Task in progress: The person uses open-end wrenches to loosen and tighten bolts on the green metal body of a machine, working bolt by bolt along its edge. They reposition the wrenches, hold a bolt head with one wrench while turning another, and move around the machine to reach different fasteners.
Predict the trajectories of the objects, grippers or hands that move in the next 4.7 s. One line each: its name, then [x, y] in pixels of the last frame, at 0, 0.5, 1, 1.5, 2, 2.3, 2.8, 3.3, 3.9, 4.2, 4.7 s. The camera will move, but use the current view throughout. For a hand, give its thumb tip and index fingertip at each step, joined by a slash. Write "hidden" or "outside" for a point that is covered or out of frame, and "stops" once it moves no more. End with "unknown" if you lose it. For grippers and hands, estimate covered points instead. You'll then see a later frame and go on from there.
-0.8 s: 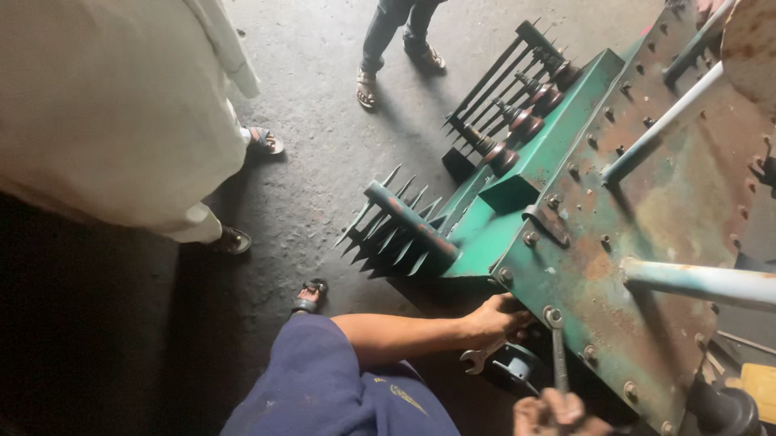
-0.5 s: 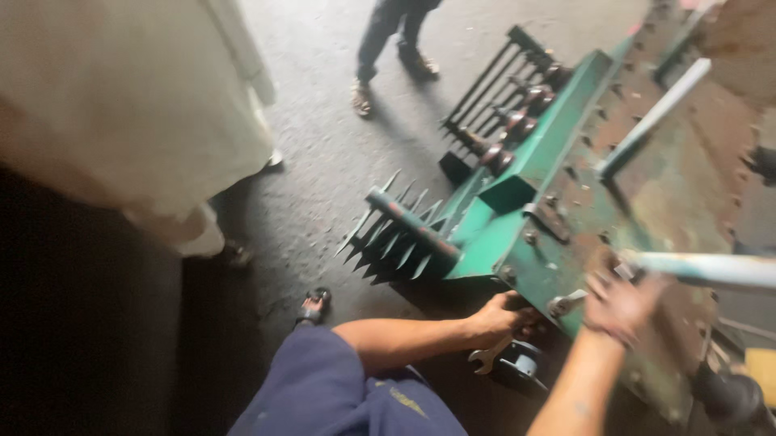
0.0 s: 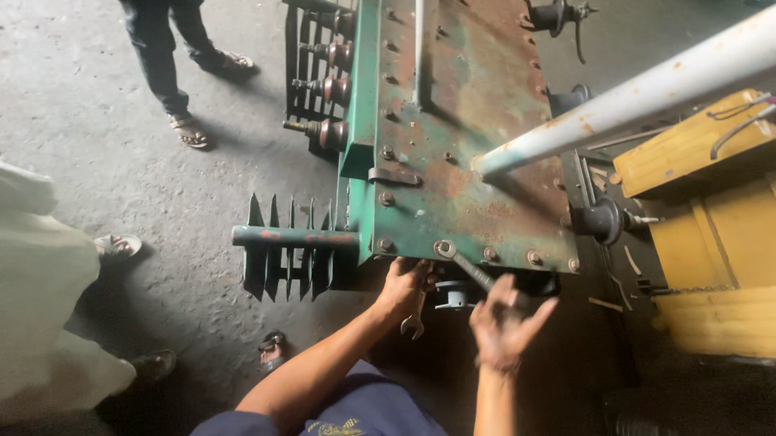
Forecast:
long silver combination wrench: [480, 277] [419, 280] [446, 219] [490, 249] [466, 299] [444, 208] [485, 250] [479, 298] [445, 302] [458, 319] [609, 328]
darker open-end wrench: [420, 303] [419, 304] [419, 305] [419, 307] [418, 308] [417, 308] [417, 308] [415, 312] [412, 312] [410, 318] [434, 313]
rusty hex bolt: [445, 248] [442, 251] [441, 250] [445, 247] [442, 250] [443, 249] [443, 248] [439, 255] [436, 255] stops
left hand: [429, 259]/[433, 260] [422, 266]/[425, 265] [426, 261]/[428, 259] [426, 261]/[429, 259] [424, 266]/[426, 263] [426, 264]/[428, 268] [426, 262]/[429, 260] [423, 268]/[426, 265] [419, 267]/[419, 264] [420, 271]/[423, 270] [429, 265]/[431, 265]
right hand: [553, 302]/[513, 277] [391, 291]/[403, 282] [476, 158]/[450, 164] [557, 249]/[529, 237] [488, 318]/[471, 313] [469, 172]/[444, 175] [552, 244]/[524, 231] [511, 332]/[493, 311] [432, 315]/[428, 322] [451, 341]/[459, 329] [506, 287]/[488, 315]

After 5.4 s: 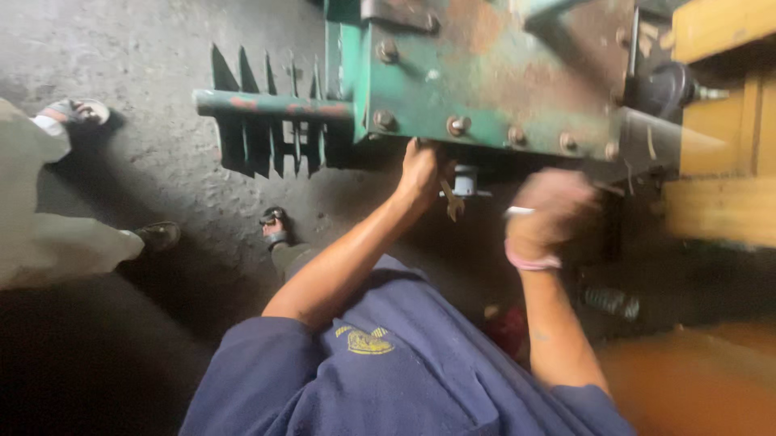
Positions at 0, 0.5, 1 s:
long silver combination wrench: [594, 170] [535, 159] [494, 179]
left hand: [439, 133]/[447, 141] [436, 123]/[436, 117] [374, 150]/[382, 147]
right hand: [529, 158]/[517, 183] [552, 167]/[532, 207] [503, 206]/[483, 226]

